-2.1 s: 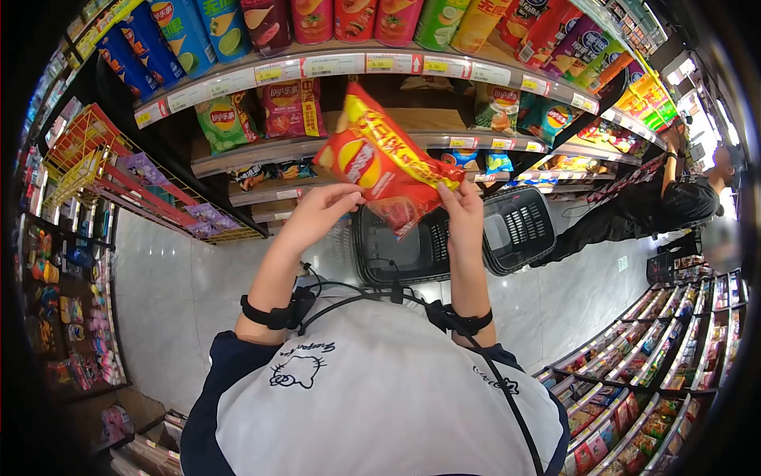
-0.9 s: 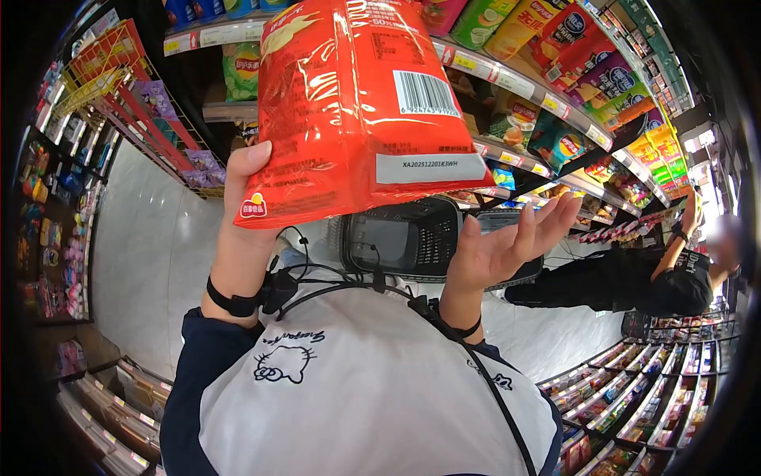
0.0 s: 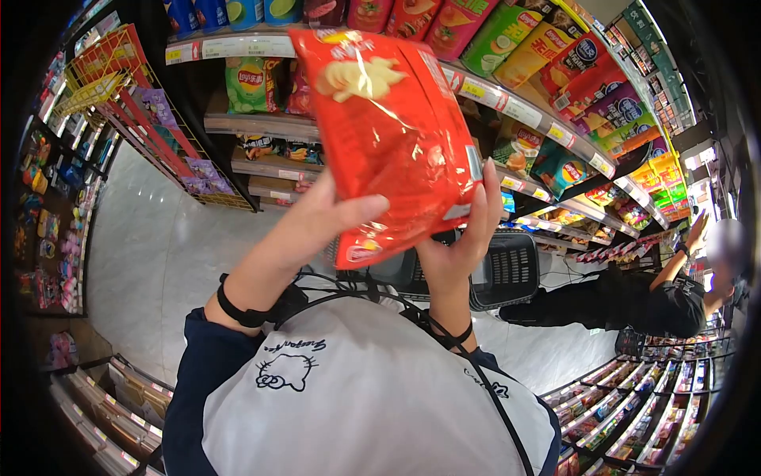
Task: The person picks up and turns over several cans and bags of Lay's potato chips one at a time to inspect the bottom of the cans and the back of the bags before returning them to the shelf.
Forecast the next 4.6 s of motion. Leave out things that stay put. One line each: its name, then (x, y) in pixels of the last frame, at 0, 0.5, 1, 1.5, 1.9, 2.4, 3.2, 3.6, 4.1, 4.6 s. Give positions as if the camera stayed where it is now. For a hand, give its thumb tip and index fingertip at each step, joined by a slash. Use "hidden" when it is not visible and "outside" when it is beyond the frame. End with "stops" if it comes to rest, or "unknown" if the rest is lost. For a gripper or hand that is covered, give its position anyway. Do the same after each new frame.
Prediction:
red Lay's chip bag: (392, 137) (444, 182) (411, 127) (378, 103) stops
left hand: (383, 200)/(383, 148) (352, 210)/(380, 167) (297, 145)/(323, 105) (286, 136)/(314, 96) (113, 265)/(92, 231) unknown
right hand: (411, 209)/(476, 181) (475, 206)/(476, 200) (427, 137)/(405, 138) (371, 114)/(360, 120) (387, 159)/(379, 158) (400, 266)/(398, 269) (413, 307)/(410, 308) (414, 314)/(411, 313) (479, 199)/(476, 200) (486, 149)/(496, 163)

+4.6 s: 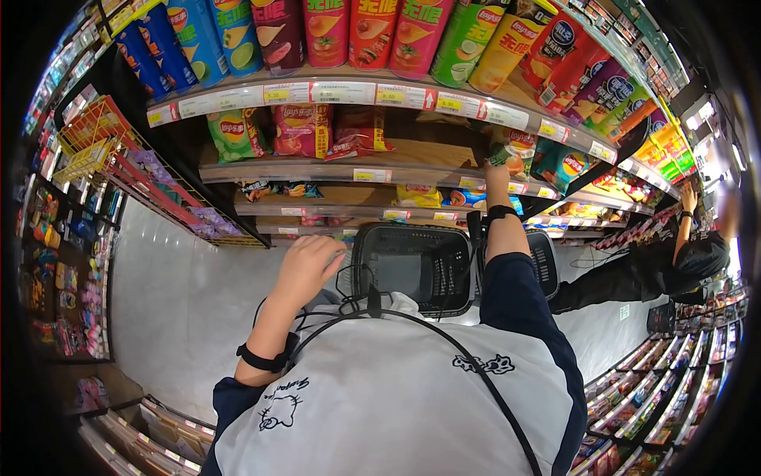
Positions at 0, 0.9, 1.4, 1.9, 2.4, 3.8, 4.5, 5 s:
pale yellow-green Lay's chip bag: (514, 152) (512, 150) (486, 154) (440, 240) (416, 259) (403, 275) (411, 307) (411, 316)
left hand: (342, 259)/(340, 250) (352, 282)/(352, 271) (367, 277)/(366, 264) (390, 308)/(401, 249) (363, 278)/(379, 246) (333, 262)/(364, 251) (325, 261)/(365, 246) (323, 268)/(368, 251)
right hand: (479, 158)/(493, 170) (485, 160)/(485, 175) (488, 172)/(480, 185) (503, 287)/(481, 286) (515, 306)/(459, 328) (496, 327)/(503, 297) (507, 356)/(513, 339) (504, 368)/(517, 349)

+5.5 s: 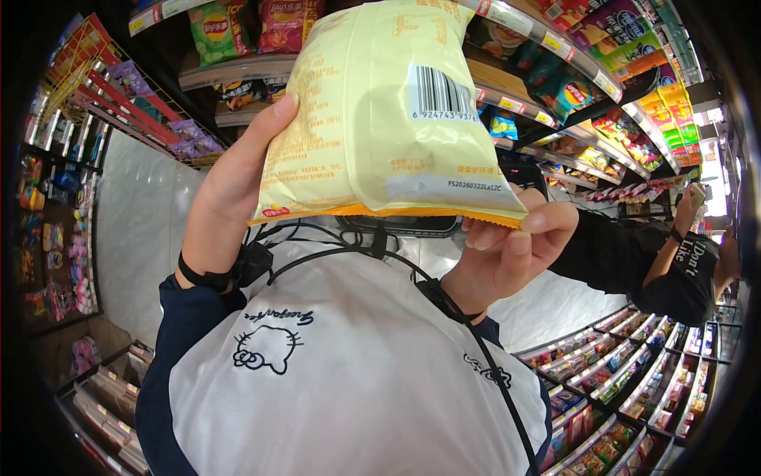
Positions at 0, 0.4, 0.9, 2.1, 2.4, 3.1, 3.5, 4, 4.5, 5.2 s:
pale yellow-green Lay's chip bag: (380, 119) (381, 118) (372, 118) (406, 104) (419, 91) (528, 77) (492, 63) (492, 57) (485, 63) (493, 60)
left hand: (281, 93)/(339, 93) (283, 101)/(340, 100) (288, 104)/(332, 103) (396, 126)/(392, 104) (363, 94)/(362, 82) (293, 87)/(300, 86) (274, 96)/(281, 95) (279, 97)/(285, 96) (260, 103)/(268, 99) (266, 103)/(273, 101)

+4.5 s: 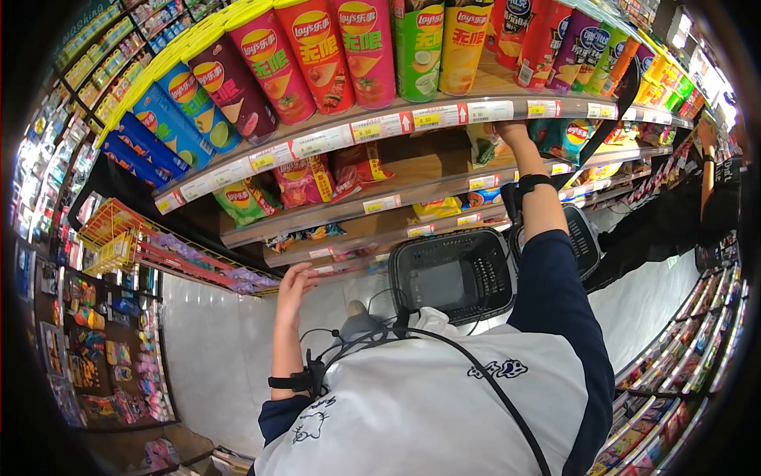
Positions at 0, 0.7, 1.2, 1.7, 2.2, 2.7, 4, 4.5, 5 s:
teal Lay's chip bag: (570, 139) (570, 139) (570, 139) (570, 139) (570, 139) (579, 136) (557, 217) (539, 226) (532, 215)
left hand: (304, 272)/(309, 265) (309, 270)/(314, 264) (380, 234)/(388, 230) (419, 228)/(425, 226) (467, 229)/(470, 225) (487, 251)/(487, 245) (560, 271)/(521, 217) (541, 279)/(507, 232) (524, 272)/(503, 235)
right hand: (488, 112)/(492, 106) (489, 154)/(497, 139) (478, 292)/(483, 283) (492, 287)/(498, 276) (559, 166)/(577, 157) (572, 139)/(594, 138) (573, 243)/(553, 215) (565, 253)/(545, 211) (628, 281)/(610, 203)

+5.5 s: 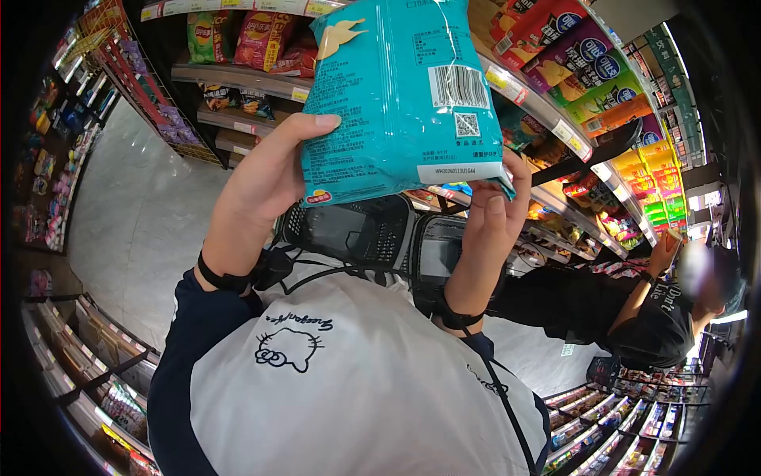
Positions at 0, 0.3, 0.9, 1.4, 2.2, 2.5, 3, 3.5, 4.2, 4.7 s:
red Lay's chip bag: (296, 59) (296, 59) (296, 59) (296, 59) (296, 59) (296, 59) (307, 56) (311, 63) (215, 25) outside
teal Lay's chip bag: (398, 101) (407, 121) (451, 158) (533, 145) (512, 144) stops
left hand: (324, 117)/(365, 110) (340, 123)/(370, 123) (392, 165)/(390, 141) (375, 167)/(375, 141) (339, 134)/(337, 114) (304, 122)/(310, 100) (222, 117)/(234, 98) (229, 105)/(242, 94) (205, 34)/(258, 30) (173, 2)/outside
right hand: (493, 200)/(498, 148) (500, 192)/(471, 145) (470, 169)/(450, 159) (531, 145)/(546, 157) (501, 157)/(515, 159) (423, 122)/(430, 116) (319, 61)/(330, 64) (346, 77)/(344, 88) (252, 70)/(240, 67) (195, 48)/outside

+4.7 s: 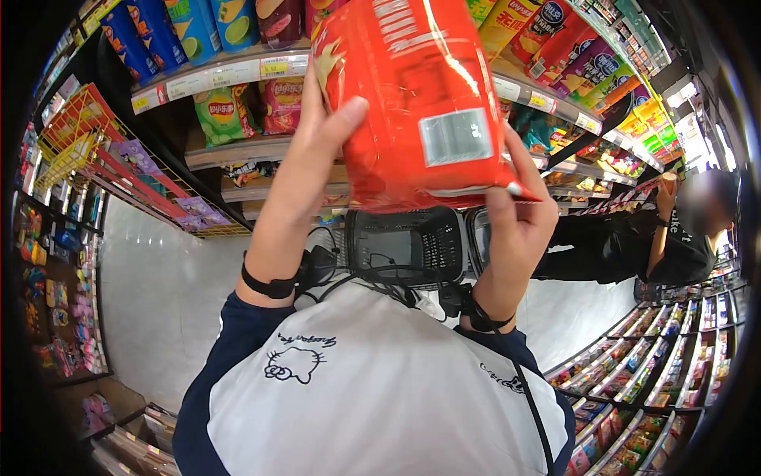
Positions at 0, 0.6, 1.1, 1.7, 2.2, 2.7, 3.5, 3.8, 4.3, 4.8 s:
red Lay's chip bag: (416, 101) (415, 116) (440, 110) (411, 122) (356, 105) (355, 107) (361, 107) (361, 107) hidden hidden
pink Lay's chip bag: (283, 106) (283, 106) (283, 106) (283, 106) (295, 111) (294, 112) (284, 119) (287, 138) (348, 128) (474, 120)
left hand: (365, 99)/(335, 48) (314, 91)/(318, 51) (417, 169)/(375, 78) (372, 152)/(375, 147) (292, 100)/(269, 92) (292, 108)/(275, 97) (275, 144)/(273, 151) (266, 175)/(262, 174) (335, 249)/(289, 88) (439, 205)/(471, 95)
right hand: (478, 186)/(511, 122) (512, 188)/(516, 109) (465, 186)/(464, 145) (434, 164)/(441, 130) (365, 124)/(363, 100) (363, 143)/(363, 123) (327, 150)/(342, 118) (303, 177)/(315, 128) unknown

